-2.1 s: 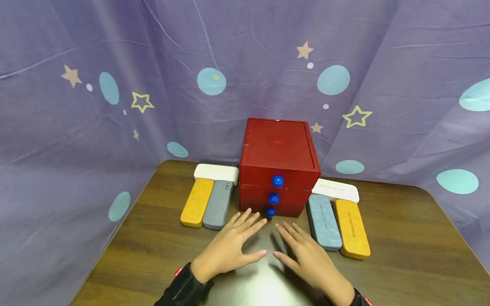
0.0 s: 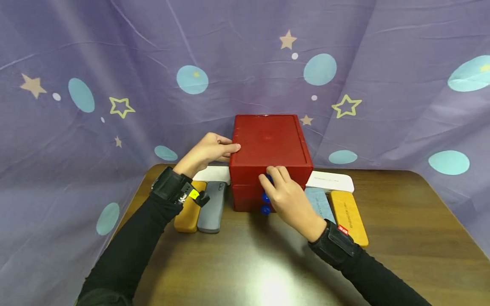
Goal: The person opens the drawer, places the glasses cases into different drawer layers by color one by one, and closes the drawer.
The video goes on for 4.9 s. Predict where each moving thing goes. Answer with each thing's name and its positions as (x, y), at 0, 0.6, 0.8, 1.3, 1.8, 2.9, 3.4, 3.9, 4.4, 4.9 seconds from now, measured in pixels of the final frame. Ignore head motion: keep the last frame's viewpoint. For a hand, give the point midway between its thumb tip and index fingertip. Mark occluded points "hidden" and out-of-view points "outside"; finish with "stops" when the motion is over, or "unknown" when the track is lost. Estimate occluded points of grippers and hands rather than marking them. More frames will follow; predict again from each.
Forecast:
red drawer with blue knob: (271, 175) (270, 177) (270, 180) (271, 186) (272, 191) (272, 199) (274, 205) stops
right hand: (270, 179) (268, 183) (268, 186) (270, 200) (271, 208) (273, 234) (272, 246) (275, 247) (294, 226) (343, 166)

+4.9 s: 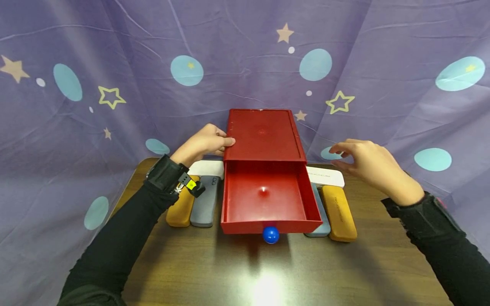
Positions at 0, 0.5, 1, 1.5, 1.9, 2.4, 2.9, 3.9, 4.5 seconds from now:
white glasses case: (323, 177) (323, 177) (321, 175) (320, 176) (320, 176) (320, 175) (324, 174) (333, 171) (348, 127)
right hand: (337, 161) (332, 174) (330, 180) (330, 178) (329, 176) (327, 178) (330, 178) (345, 175) (369, 141)

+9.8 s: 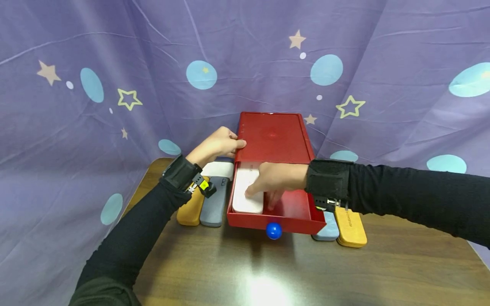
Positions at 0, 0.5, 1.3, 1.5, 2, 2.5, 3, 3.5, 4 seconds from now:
right hand: (257, 193) (272, 186) (318, 172) (331, 174) (346, 181) (349, 187) (354, 201) (355, 213) (357, 215)

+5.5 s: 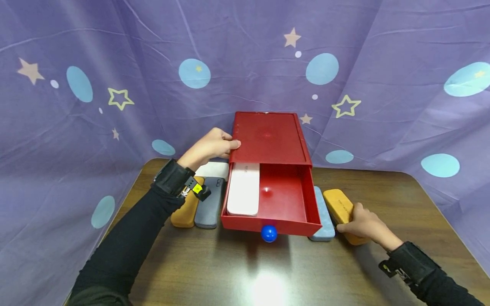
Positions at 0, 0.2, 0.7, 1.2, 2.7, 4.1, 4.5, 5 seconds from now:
yellow glasses case: (346, 216) (347, 216) (356, 212) (365, 191) (310, 175) (297, 188) (293, 188) (290, 191)
right hand: (353, 224) (354, 222) (363, 218) (367, 196) (315, 179) (297, 194) (291, 193) (288, 193)

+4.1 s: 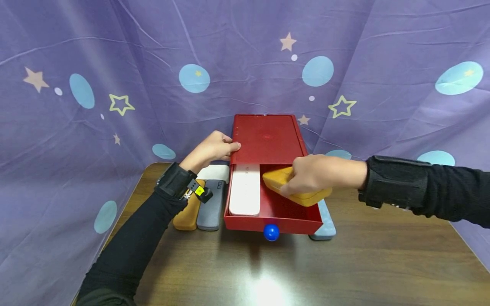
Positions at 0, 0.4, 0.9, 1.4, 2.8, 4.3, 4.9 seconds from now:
yellow glasses case: (296, 186) (292, 187) (289, 190) (285, 189) stops
right hand: (296, 193) (291, 192) (288, 192) (281, 189) (277, 196) (270, 239) (271, 253)

